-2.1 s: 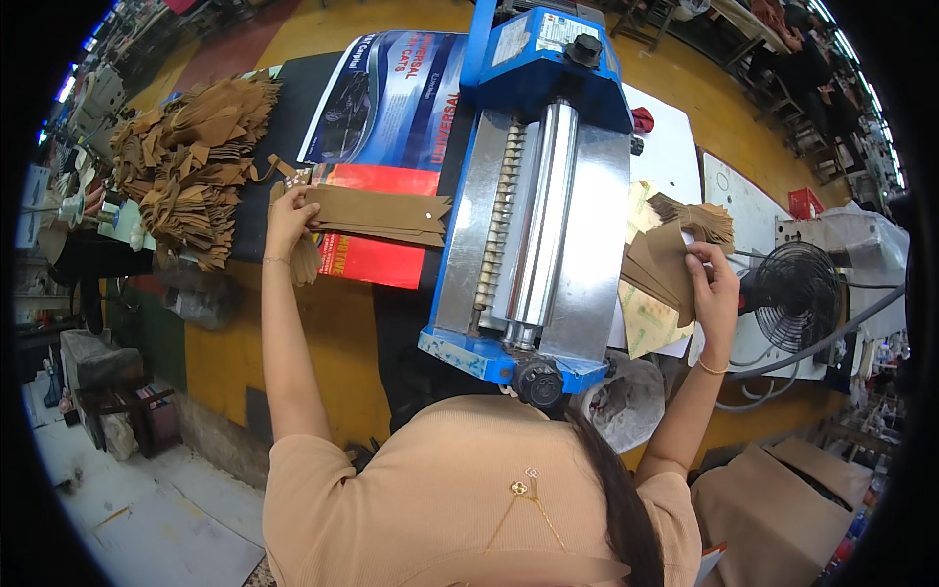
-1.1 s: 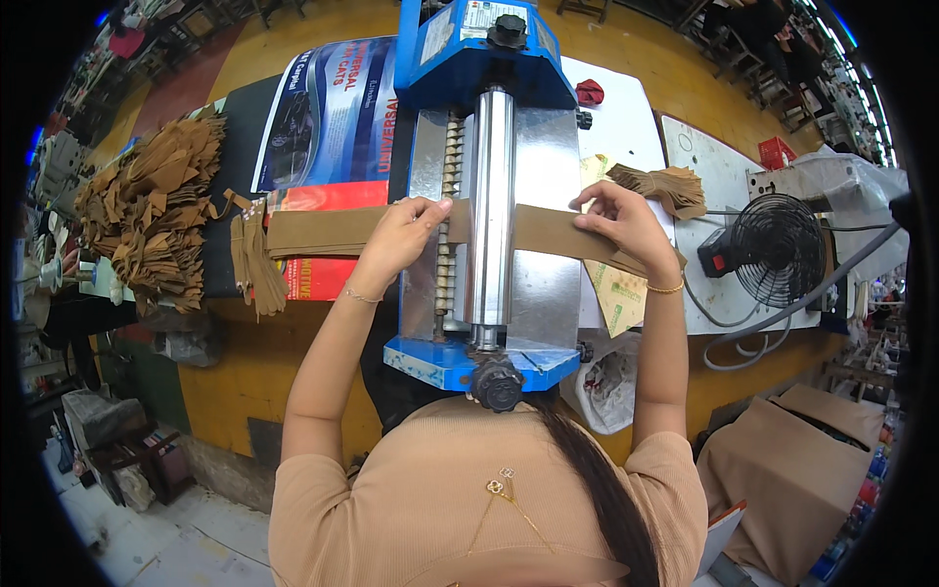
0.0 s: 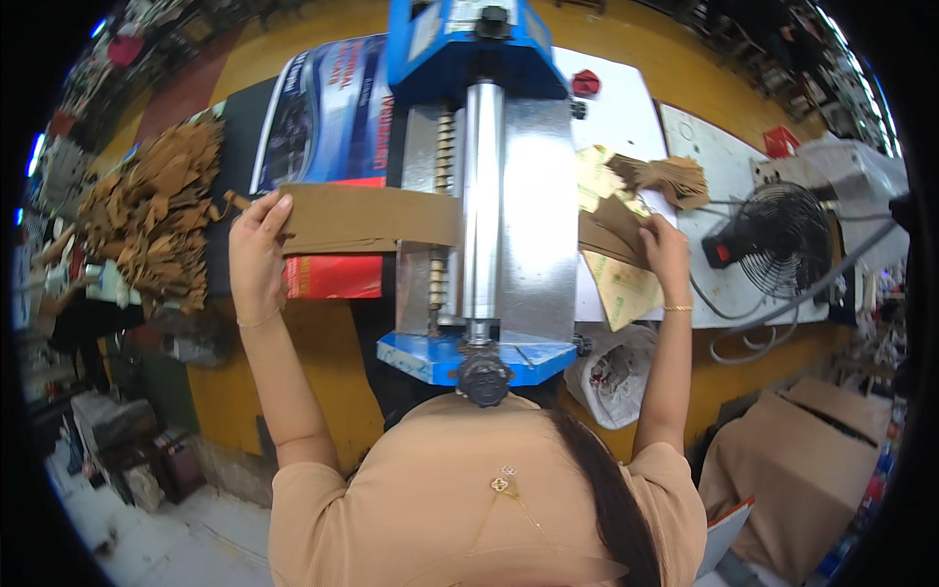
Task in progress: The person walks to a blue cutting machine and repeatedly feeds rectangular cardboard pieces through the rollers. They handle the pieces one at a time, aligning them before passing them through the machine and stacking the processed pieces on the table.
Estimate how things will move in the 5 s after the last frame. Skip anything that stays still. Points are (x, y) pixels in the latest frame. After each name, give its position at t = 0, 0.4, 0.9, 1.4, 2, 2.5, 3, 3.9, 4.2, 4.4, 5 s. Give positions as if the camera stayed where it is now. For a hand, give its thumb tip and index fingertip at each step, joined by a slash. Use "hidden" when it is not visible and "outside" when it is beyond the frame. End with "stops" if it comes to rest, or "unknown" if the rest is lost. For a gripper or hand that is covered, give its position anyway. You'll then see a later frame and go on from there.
brown cardboard strip: (373, 214) (247, 217) (317, 211) (333, 224) (320, 227) (320, 227) (320, 227) (320, 227) hidden hidden hidden
brown cardboard strip: (616, 226) (623, 209) (612, 211) (602, 244) (550, 225) (515, 223) (434, 222) (230, 221) (298, 226) (322, 231) (327, 230)
brown cardboard strip: hidden hidden hidden hidden hidden hidden (625, 225) (627, 225) (644, 226) (654, 219) (562, 222)
left hand: (282, 200)/(288, 192) (222, 197)/(227, 188) (246, 199)/(249, 190) (272, 235)/(264, 224) (425, 214)/(423, 200) (438, 213)/(422, 180) (352, 218)/(351, 197) (261, 191)/(259, 176) (256, 209)/(255, 195) (276, 226)/(272, 214) (333, 210)/(333, 199)
right hand: (643, 230)/(648, 225) (652, 207)/(652, 199) (643, 210)/(642, 199) (630, 236)/(623, 228) (539, 207)/(540, 202) (608, 228)/(611, 216) (628, 230)/(635, 210) (646, 224)/(647, 217) (664, 230)/(665, 222) (673, 222)/(670, 209) (562, 204)/(564, 199)

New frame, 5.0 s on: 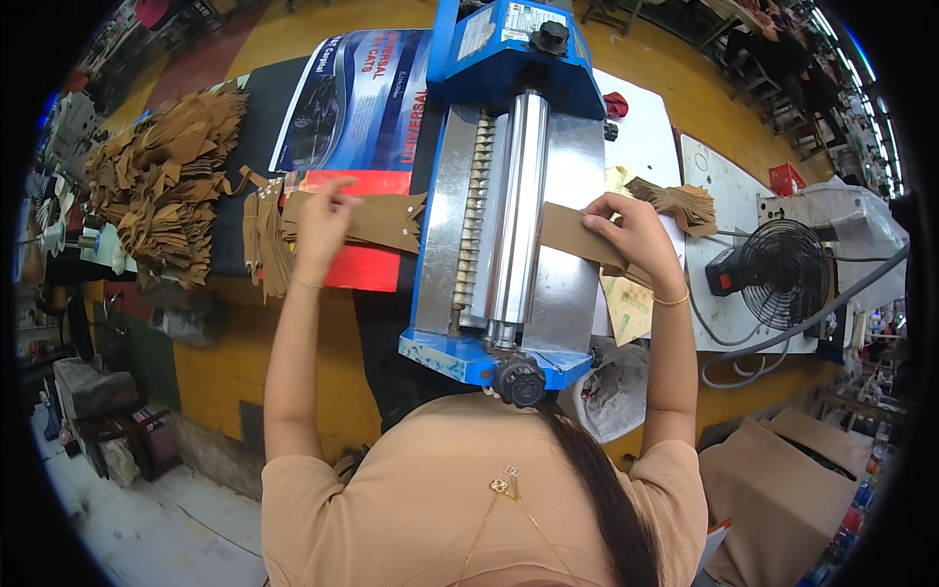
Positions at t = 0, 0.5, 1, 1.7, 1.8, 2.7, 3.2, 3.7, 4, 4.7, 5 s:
brown cardboard strip: (590, 238) (560, 231) (484, 217) (368, 206) (354, 207) stops
brown cardboard strip: hidden hidden (618, 253) (626, 252) (627, 251) (640, 256) (592, 236) (562, 228) (489, 213) (412, 202) (293, 196)
brown cardboard strip: hidden hidden hidden hidden hidden hidden hidden hidden (620, 255) (622, 253) (639, 237)
left hand: (356, 199)/(357, 187) (478, 192)/(462, 202) (404, 197)/(388, 161) (274, 183)/(264, 153) (272, 181)/(265, 156) (282, 206)/(280, 191) (402, 204)/(400, 193) (484, 203)/(469, 202) (441, 204)/(429, 184) (325, 188)/(320, 165) (267, 174)/(269, 151)
right hand: (588, 220)/(589, 215) (590, 233)/(595, 217) (634, 258)/(638, 245) (647, 258)/(649, 251) (649, 257)/(651, 250) (663, 254)/(663, 247) (597, 219)/(596, 215) (591, 224)/(595, 213) (638, 246)/(642, 236) (640, 254)/(644, 250) (663, 239)/(663, 230)

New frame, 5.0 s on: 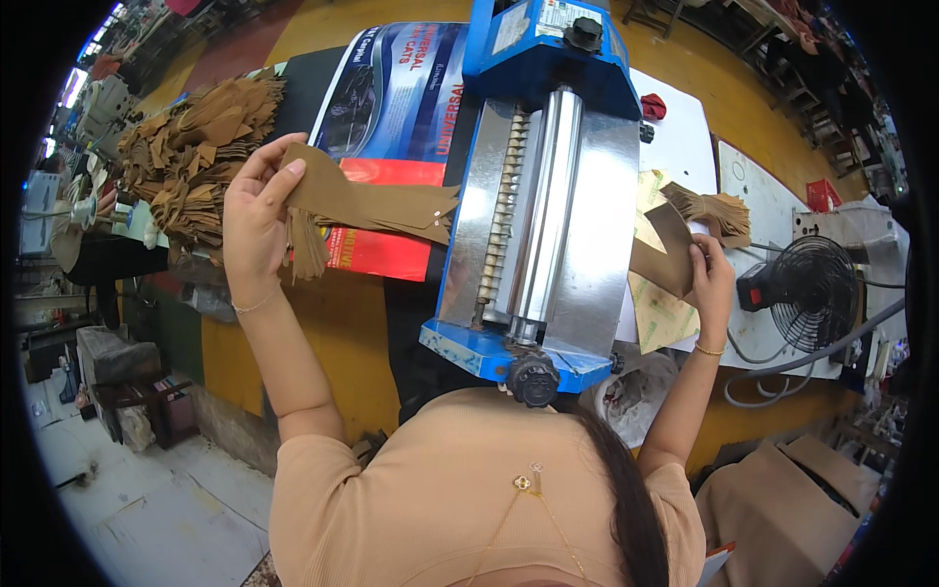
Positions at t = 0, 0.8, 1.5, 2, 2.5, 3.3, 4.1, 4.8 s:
brown cardboard strip: (321, 182) (382, 204) (386, 202) (386, 202) (386, 202) (386, 202) hidden hidden
brown cardboard strip: (671, 244) (679, 249) (615, 229) (570, 221) (468, 195) (322, 173) (391, 204) (389, 204)
brown cardboard strip: hidden hidden hidden (656, 264) (656, 264) (658, 254) (658, 263) (603, 235)
left hand: (298, 160)/(301, 137) (316, 194)/(313, 178) (500, 194)/(490, 193) (476, 192)/(466, 179) (385, 178)/(386, 164) (314, 162)/(313, 148) (332, 184)/(320, 166) (507, 206)/(500, 202)
right hand: (695, 247)/(695, 238) (703, 247)/(703, 238) (596, 208)/(599, 202) (659, 249)/(662, 240) (651, 267)/(656, 252) (674, 257)/(677, 251) (665, 246)/(665, 240) (610, 227)/(615, 214)

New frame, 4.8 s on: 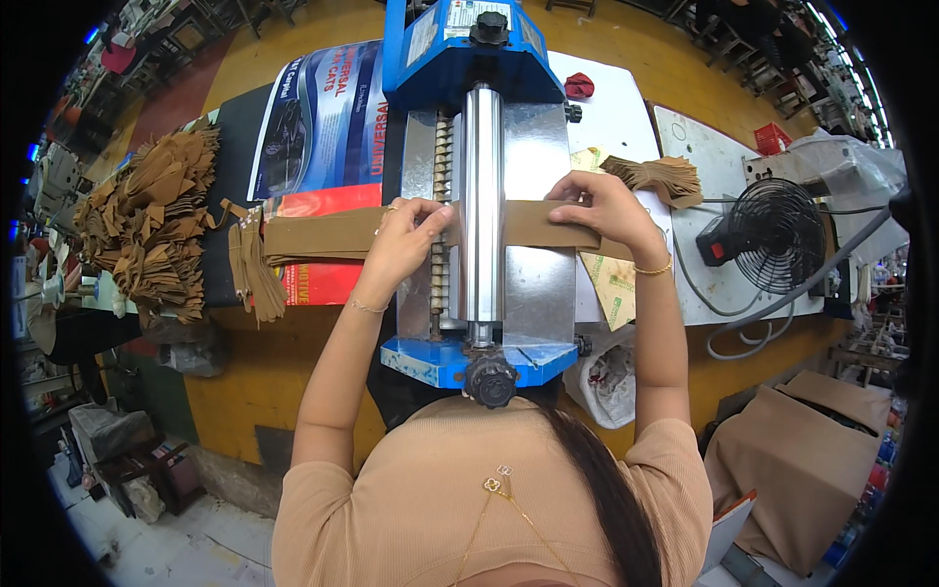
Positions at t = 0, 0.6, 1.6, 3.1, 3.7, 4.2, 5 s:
brown cardboard strip: (543, 223) (437, 219) (263, 210) (317, 228) (317, 228) hidden hidden
brown cardboard strip: hidden (595, 240) (633, 211) (541, 217) (443, 213) (385, 215) (259, 213)
rubber band: hidden hidden hidden hidden hidden (617, 199) (622, 238)
left hand: (445, 213)/(439, 211) (373, 213)/(362, 187) (254, 185)/(259, 177) (449, 200)/(438, 201) (390, 204)/(371, 177) (306, 204)/(284, 179) (229, 197)/(207, 161)
right hand: (551, 214)/(555, 199) (608, 246)/(612, 230) (651, 210)/(650, 200) (527, 192)/(532, 188) (648, 266)/(650, 267) (617, 206)/(627, 209) (631, 234)/(631, 233)

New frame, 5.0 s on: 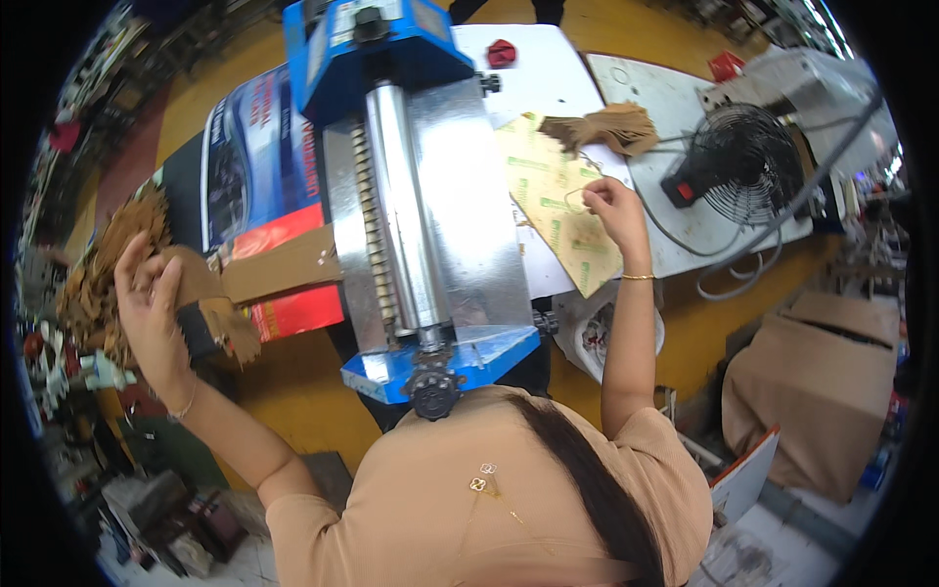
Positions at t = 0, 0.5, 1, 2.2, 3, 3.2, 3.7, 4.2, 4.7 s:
brown cardboard strip: (195, 276) (274, 266) stops
bundle of brown strips: (602, 131) (602, 131) (607, 124) outside (177, 339) (183, 343) (188, 338) stops
yellow board with green print: (559, 205) (559, 205) (559, 205) (559, 205) (560, 196) (571, 191) (599, 135) (567, 220) (571, 211)
left hand: (172, 264)/(146, 236) (229, 289)/(209, 269) (235, 235)/(207, 213) outside (122, 329)/(130, 302) (130, 334)/(138, 307) (137, 327)/(147, 300) (140, 325)/(149, 298) (143, 317)/(151, 294)
right hand: (586, 193)/(588, 192) (593, 190)/(595, 179) (594, 130)/(587, 107) (513, 120)/(514, 114) (593, 223)/(618, 186) (611, 205)/(626, 189) (641, 159)/(644, 158) (614, 241)/(621, 236) (602, 224)/(610, 216)

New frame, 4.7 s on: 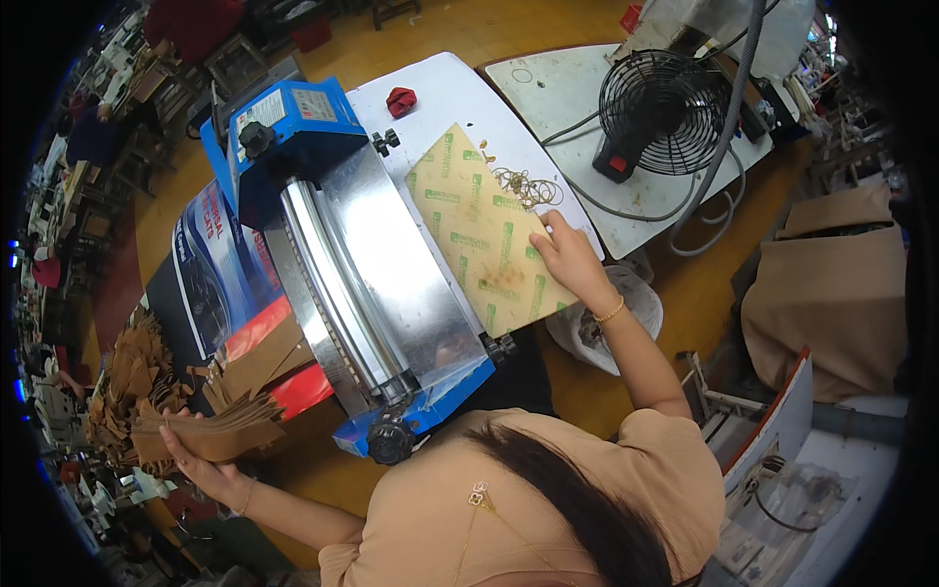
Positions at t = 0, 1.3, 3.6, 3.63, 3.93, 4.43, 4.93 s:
yellow board with green print: (489, 235) (461, 118) (476, 138) (464, 125) (467, 133) (502, 122) (513, 114)
pile of rubber bands: (527, 186) hidden (489, 121) (487, 118) (487, 118) hidden hidden
left hand: (162, 428)/(165, 408) (179, 431)/(181, 413) (180, 417)/(182, 400) (179, 419)/(182, 402) (179, 416)/(182, 399) (181, 427)/(183, 410) (182, 428)/(183, 412)
right hand: (536, 231)/(544, 220) (524, 95)/(510, 86) (518, 184)/(507, 171) (522, 172)/(511, 159) (517, 153)/(508, 138) (535, 113)/(531, 102) (540, 110)/(544, 99)

